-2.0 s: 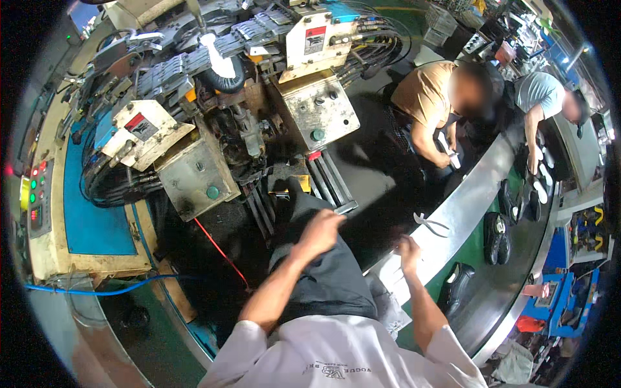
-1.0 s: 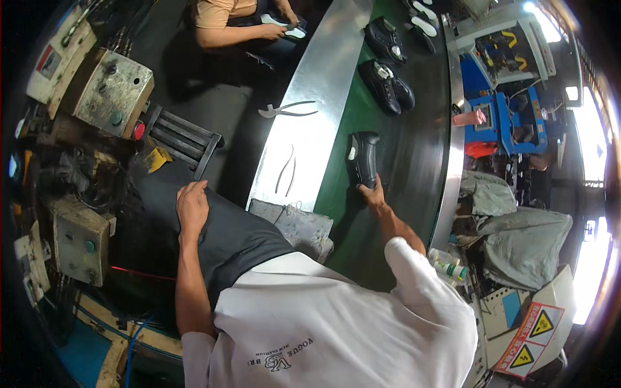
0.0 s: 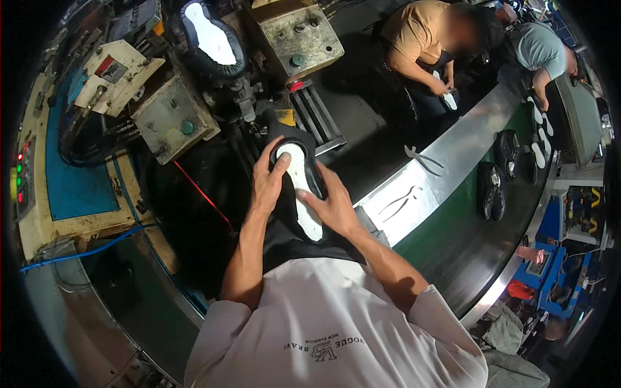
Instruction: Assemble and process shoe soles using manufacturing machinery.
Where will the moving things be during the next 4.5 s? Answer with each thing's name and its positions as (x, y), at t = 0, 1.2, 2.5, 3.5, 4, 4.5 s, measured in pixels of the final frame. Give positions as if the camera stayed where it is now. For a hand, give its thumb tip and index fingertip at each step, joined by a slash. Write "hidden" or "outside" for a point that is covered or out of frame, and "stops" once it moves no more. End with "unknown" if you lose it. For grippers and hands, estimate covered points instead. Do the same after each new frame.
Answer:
black leather shoe with white insole: (213, 39) (213, 39) (212, 37) (208, 183) (211, 156) (213, 145)
black leather shoe with white insole: (300, 189) (301, 199) (294, 55) (200, 33) hidden hidden
left hand: (288, 155)/(283, 140) (276, 155)/(280, 145) (207, 29)/(212, 32) (188, 185)/(214, 170) (204, 165)/(207, 151) (213, 150)/(207, 139)
right hand: (303, 192)/(320, 160) (284, 193)/(297, 152) (314, 130)/(303, 95) (211, 85)/(200, 49) (188, 59)/(183, 25) (182, 61)/(179, 23)

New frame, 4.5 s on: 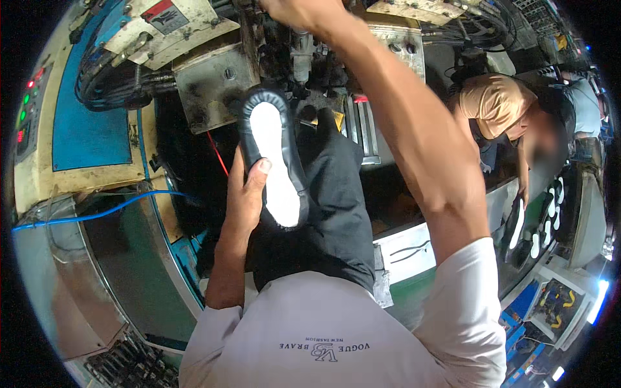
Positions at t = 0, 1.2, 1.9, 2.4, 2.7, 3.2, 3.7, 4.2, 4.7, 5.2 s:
black leather shoe with white insole: (274, 160) (325, 219) (332, 222) (331, 232) (342, 235) (321, 245) (198, 242) (102, 233) stops
black leather shoe with white insole: hidden outside outside outside outside outside outside outside (307, 21) (270, 155)
left hand: (269, 161)/(260, 138) (306, 218)/(304, 213) (312, 217)/(310, 213) (318, 222)/(323, 204) (321, 238)/(324, 206) (282, 226)/(257, 198) (204, 259)/(223, 234) (140, 223)/(144, 218) (268, 13)/(290, 14) (249, 146)/(233, 78)
right hand: (265, 35)/outside (351, 183)/(352, 178) (356, 193)/(362, 187) (361, 202)/(364, 192) (366, 210)/(367, 198) (359, 234)/(357, 223) (255, 277)/(252, 257) (274, 234)/(272, 236) (294, 212)/(288, 213) (296, 213)/(290, 213)

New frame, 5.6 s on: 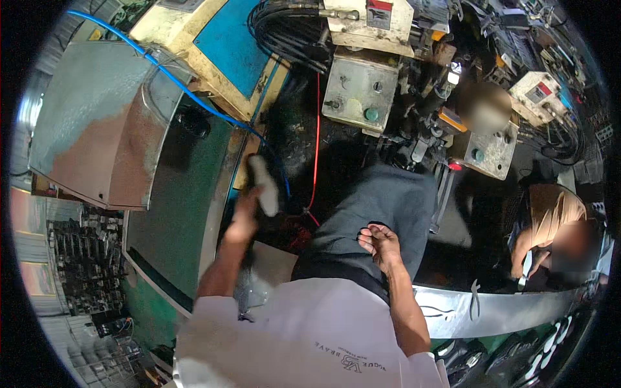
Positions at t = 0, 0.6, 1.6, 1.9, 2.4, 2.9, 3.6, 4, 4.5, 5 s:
black leather shoe with white insole: (263, 186) (207, 156) hidden hidden hidden hidden hidden hidden hidden hidden
black leather shoe with white insole: (451, 368) (451, 368) (433, 367) (449, 349) (430, 257) (424, 247) (495, 82) (483, 78) (492, 81) (492, 45)
left hand: (273, 184)/(271, 179) (337, 151)/(341, 146) (425, 246)/(432, 246) (466, 275)/(465, 275) (440, 208)/(447, 199) (425, 205)/(428, 203) (337, 49)/(336, 39) (330, 49)/(328, 38) stops
right hand: (382, 232)/(378, 231) (426, 253)/(422, 248) (409, 363)/(409, 362) (411, 351)/(422, 352) (401, 267)/(423, 257) (385, 279)/(396, 255) (466, 130)/(477, 100) (453, 125)/(464, 92) (454, 125)/(470, 92) (468, 59)/(475, 43)

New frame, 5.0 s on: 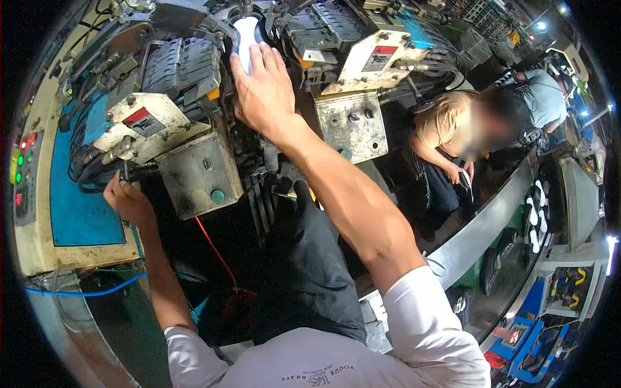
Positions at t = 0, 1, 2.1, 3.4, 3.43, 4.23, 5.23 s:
black leather shoe with white insole: (248, 50) (264, 58) stops
black leather shoe with white insole: (458, 305) (458, 305) (434, 319) (323, 315) (322, 316) (329, 325) (334, 321)
left hand: (122, 179)/(117, 168) (120, 173)/(117, 164) (247, 251)/(250, 238) (298, 292)/(304, 272) (296, 282)/(301, 262) (310, 276)/(308, 255) (303, 278)/(312, 254)
right hand: (239, 82)/(238, 54) (377, 288)/(380, 279) (414, 320)/(420, 327) (333, 294)/(329, 283) (333, 296)/(329, 283) (313, 290)/(325, 257) (329, 294)/(326, 251)

